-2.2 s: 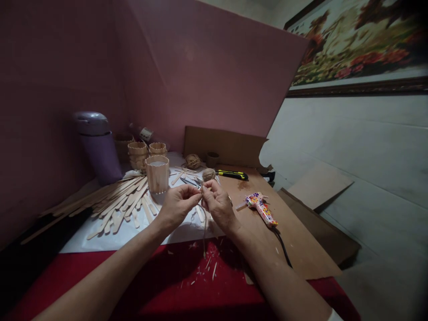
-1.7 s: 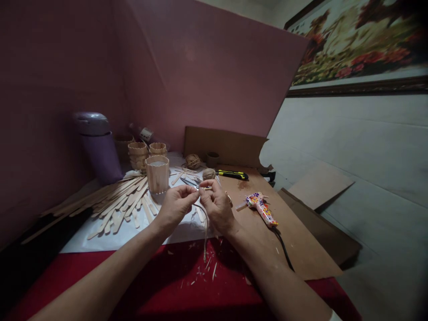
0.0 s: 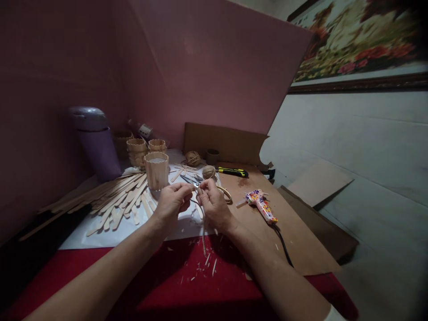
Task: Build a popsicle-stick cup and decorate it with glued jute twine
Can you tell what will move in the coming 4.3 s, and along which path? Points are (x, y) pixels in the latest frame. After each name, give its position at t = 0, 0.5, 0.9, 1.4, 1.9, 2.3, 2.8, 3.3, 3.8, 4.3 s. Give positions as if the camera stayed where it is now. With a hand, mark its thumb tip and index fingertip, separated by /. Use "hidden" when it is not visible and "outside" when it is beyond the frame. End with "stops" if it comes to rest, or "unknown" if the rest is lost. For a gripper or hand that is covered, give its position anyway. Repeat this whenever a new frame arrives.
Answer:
length of jute twine: (201, 209) (201, 208) (197, 200) (198, 204) (201, 206) (202, 208) stops
left hand: (198, 187)/(191, 193) (200, 188)/(194, 192) (196, 186)/(191, 190) (198, 190)/(193, 193) (202, 194)/(199, 194) (205, 193)/(199, 196) (201, 190)/(193, 194) (201, 190)/(198, 194) (205, 195)/(201, 194) (204, 194)/(200, 197)
right hand: (197, 190)/(200, 192) (198, 189)/(200, 187) (197, 193)/(198, 185) (203, 194)/(197, 193) (205, 189)/(203, 193) (204, 189)/(203, 192) (213, 179)/(207, 182) (199, 188)/(201, 188) (203, 190)/(202, 193) (204, 192)/(202, 193)

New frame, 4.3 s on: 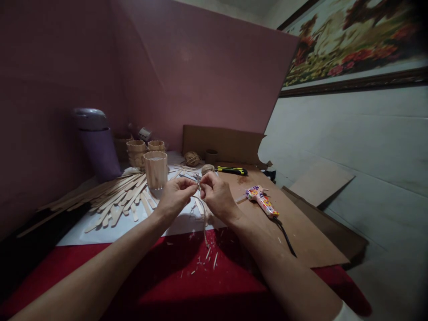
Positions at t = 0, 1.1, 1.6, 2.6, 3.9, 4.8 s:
length of jute twine: (202, 204) (200, 206) (201, 207) (199, 211) (203, 209) (211, 216)
left hand: (203, 187)/(199, 190) (200, 182)/(194, 188) (204, 183)/(196, 192) (193, 184)/(195, 187) (195, 183)/(184, 189) (201, 185)/(197, 186)
right hand: (203, 186)/(200, 187) (201, 184)/(199, 182) (200, 181)/(201, 184) (195, 184)/(200, 188) (194, 184)/(197, 188) (199, 182)/(204, 184)

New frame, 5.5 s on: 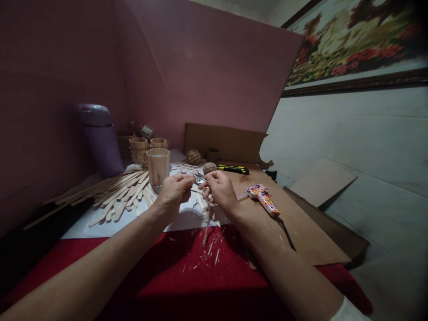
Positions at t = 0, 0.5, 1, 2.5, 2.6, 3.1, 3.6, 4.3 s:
length of jute twine: (209, 210) (201, 196) (199, 196) (206, 200) (208, 201) (205, 201) stops
left hand: (200, 180)/(193, 184) (195, 173)/(189, 177) (194, 171)/(187, 177) (200, 176)/(196, 182) (200, 177)/(197, 182) (202, 178)/(197, 183) (203, 177)/(197, 185) (199, 175)/(196, 180)
right hand: (206, 174)/(207, 177) (227, 261)/(196, 280) unknown

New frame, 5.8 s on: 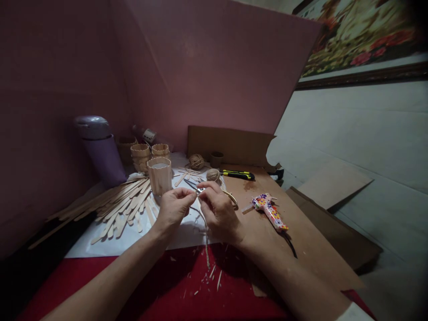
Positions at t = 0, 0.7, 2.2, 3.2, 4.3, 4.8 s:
length of jute twine: (204, 219) (206, 221) (204, 228) (209, 228) (204, 224) (188, 217)
right hand: (203, 200)/(198, 204) (202, 191)/(200, 197) (206, 186)/(205, 194) (202, 192)/(204, 199) (200, 193)/(202, 196) (218, 176)/(221, 183)

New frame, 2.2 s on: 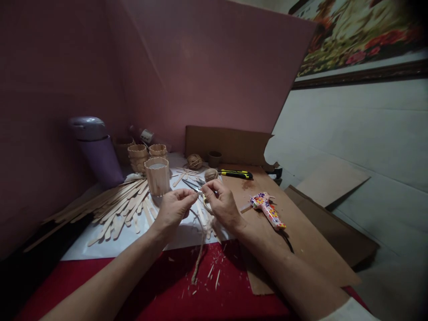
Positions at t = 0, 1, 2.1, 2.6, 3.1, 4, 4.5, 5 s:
length of jute twine: (202, 228) (206, 228) (202, 224) (186, 217) (200, 193) (202, 205) stops
left hand: (202, 193)/(196, 201) (202, 194)/(197, 199) (201, 193)/(195, 201) (203, 197)/(200, 203) (194, 200)/(190, 204) (207, 191)/(207, 201) (206, 192)/(200, 201) (204, 193)/(198, 200)
right hand: (203, 186)/(203, 194) (200, 192)/(202, 199) (197, 193)/(199, 196) (215, 176)/(219, 182) (235, 166)/(239, 172) (207, 187)/(208, 193) (203, 189)/(204, 187) (206, 194)/(204, 186)

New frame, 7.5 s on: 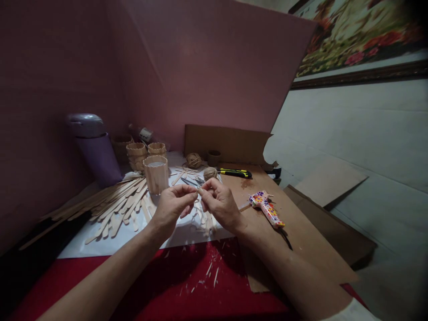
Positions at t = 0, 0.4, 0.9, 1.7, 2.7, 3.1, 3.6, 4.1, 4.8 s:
length of jute twine: (199, 196) (198, 198) (196, 198) (199, 201) (197, 196) (198, 196) (197, 206) stops
left hand: (202, 193)/(197, 196) (202, 189)/(197, 195) (200, 188)/(194, 196) (205, 193)/(197, 203) (200, 190)/(196, 195) (201, 190)/(196, 197) (198, 190)/(189, 201) stops

